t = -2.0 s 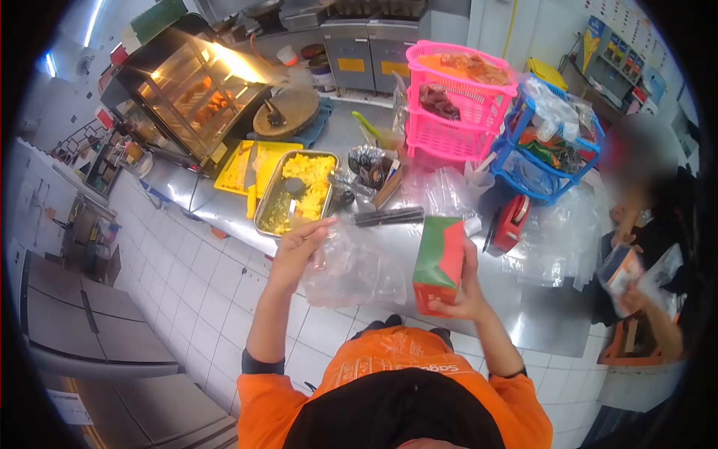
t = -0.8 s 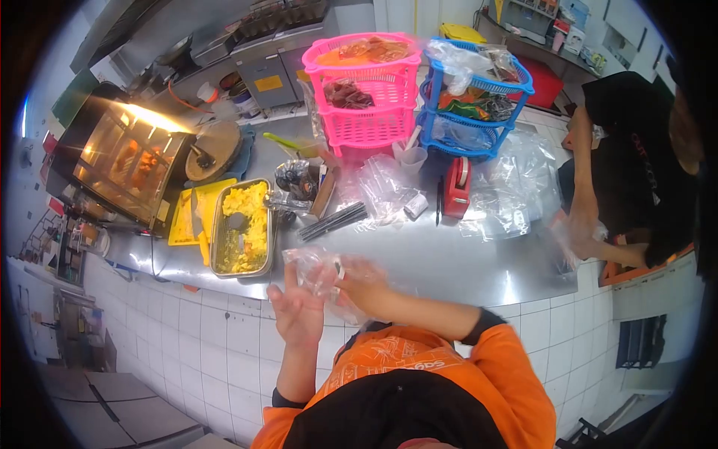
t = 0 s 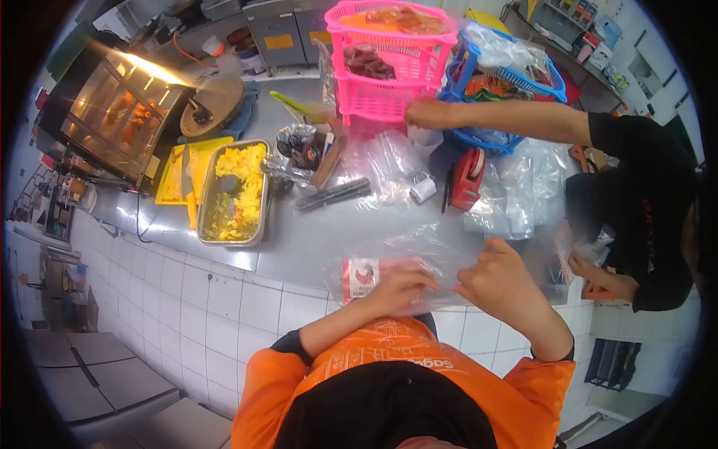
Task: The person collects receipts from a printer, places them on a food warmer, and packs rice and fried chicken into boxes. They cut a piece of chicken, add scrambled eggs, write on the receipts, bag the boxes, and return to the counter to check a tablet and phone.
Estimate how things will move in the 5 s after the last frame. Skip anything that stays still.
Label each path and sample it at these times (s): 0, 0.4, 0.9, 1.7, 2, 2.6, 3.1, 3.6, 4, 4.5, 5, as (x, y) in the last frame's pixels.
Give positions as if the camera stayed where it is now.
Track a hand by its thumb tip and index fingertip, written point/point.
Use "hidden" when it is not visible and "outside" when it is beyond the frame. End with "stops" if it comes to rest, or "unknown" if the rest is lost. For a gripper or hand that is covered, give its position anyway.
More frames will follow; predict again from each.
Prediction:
red and green food box: (379, 280) (374, 280) (370, 270) (370, 267) (373, 265) (380, 268) (387, 250) (411, 270) (394, 270) (402, 272) (392, 275)
clear plastic bag: (398, 269) (343, 292) (341, 290) (367, 272) (371, 273) (368, 293) (373, 269) (391, 242) (376, 258) (394, 284) (381, 263)
left hand: (417, 290)/(429, 284) (275, 314)/(260, 319) (266, 329)/(264, 335) (278, 308)/(265, 288) (375, 294)/(374, 261) (366, 278)/(367, 250) (382, 268)/(386, 249) (388, 253)/(401, 239) (389, 253)/(397, 240) (393, 282)/(402, 267) (390, 272)/(385, 263)
right hand: (458, 288)/(471, 281) (350, 289)/(336, 277) (356, 298)/(322, 270) (445, 317)/(458, 241) (381, 289)/(382, 259) (375, 285)/(374, 271) (368, 306)/(365, 284) (420, 275)/(404, 253) (501, 272)/(508, 268) (434, 260)/(437, 255) (396, 277)/(396, 271)

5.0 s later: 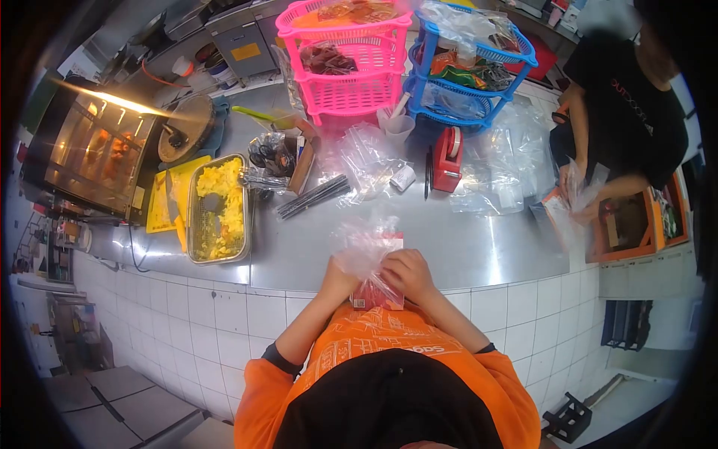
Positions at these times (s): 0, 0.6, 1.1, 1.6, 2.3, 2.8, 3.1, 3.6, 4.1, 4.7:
red and green food box: (379, 269) (375, 268) (374, 271) (375, 270) (375, 270) (347, 261) stops
clear plastic bag: (368, 258) (345, 252) (341, 259) (345, 261) (346, 261) (318, 246) (314, 241) stops
long white receipt: (403, 177) (403, 177) (403, 177) (403, 177) (403, 177) (401, 176) (395, 208) (417, 241) (426, 242) (445, 211)
left hand: (376, 267)/(370, 258) (357, 260)/(357, 256) (358, 268)/(359, 264) (363, 271)/(362, 266) (362, 271)/(359, 263) (338, 261)/(295, 239) (395, 225)/(389, 210) (436, 182)/(444, 171) (434, 237)/(440, 234) (445, 210)/(444, 214)
right hand: (384, 270)/(384, 265) (363, 285)/(355, 278) (370, 274)/(375, 251) (375, 266)/(379, 249) (379, 275)/(377, 274) (402, 172)/(410, 155) (396, 206)/(407, 175) (420, 266)/(426, 253) (476, 187)/(467, 187) (447, 256)/(444, 259)

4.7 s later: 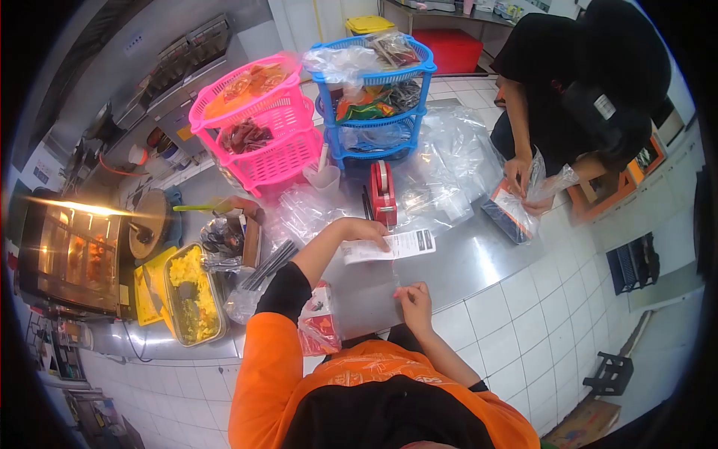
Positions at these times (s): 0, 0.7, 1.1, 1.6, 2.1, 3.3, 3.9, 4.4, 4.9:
red and green food box: (316, 320) (316, 320) (316, 320) (354, 338) (578, 334) (634, 170) (627, 151) stops
clear plastic bag: (280, 310) (280, 310) (280, 310) (338, 323) (586, 315) (641, 175) (630, 151) stops
long white receipt: (389, 246) (327, 322) (305, 332) (357, 354) (592, 346) (638, 163) (628, 143) stops
strip of clear tape: (395, 273) (351, 318) (316, 334) hidden hidden hidden hidden hidden hidden
left hand: (388, 245)/(391, 249) (299, 307)/(310, 309) (285, 331)/(279, 320) (338, 321)/(329, 318) (587, 318)/(586, 312) (550, 220)/(544, 220) (537, 149)/(533, 150) (527, 94)/(526, 96) (528, 97)/(527, 99)
right hand: (401, 288)/(400, 292) (378, 312)/(382, 318) (340, 327)/(354, 329) (445, 337)/(446, 334) (595, 341)/(598, 333) (645, 171)/(645, 170) (600, 114)/(603, 111) (600, 98)/(604, 97) (598, 95)/(603, 95)

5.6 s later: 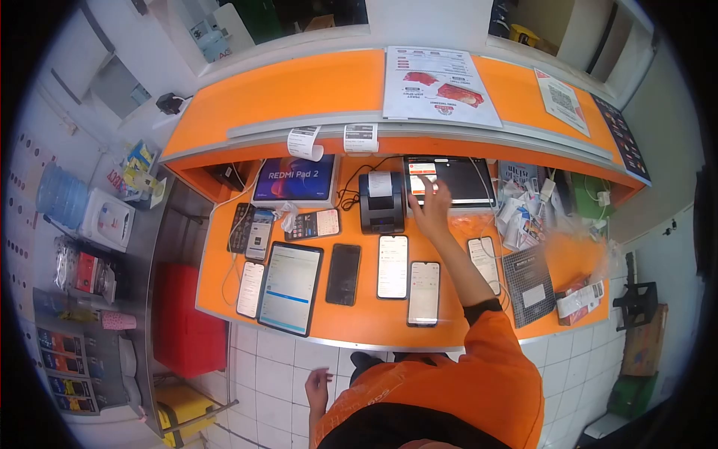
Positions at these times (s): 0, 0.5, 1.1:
short white receipt: (380, 184) (377, 207) (387, 299)
left hand: (326, 370)/(328, 366) (382, 245)/(385, 217) (415, 262)/(422, 264)
right hand: (407, 194)/(420, 174) (379, 215)/(377, 210) (450, 245)/(453, 222)

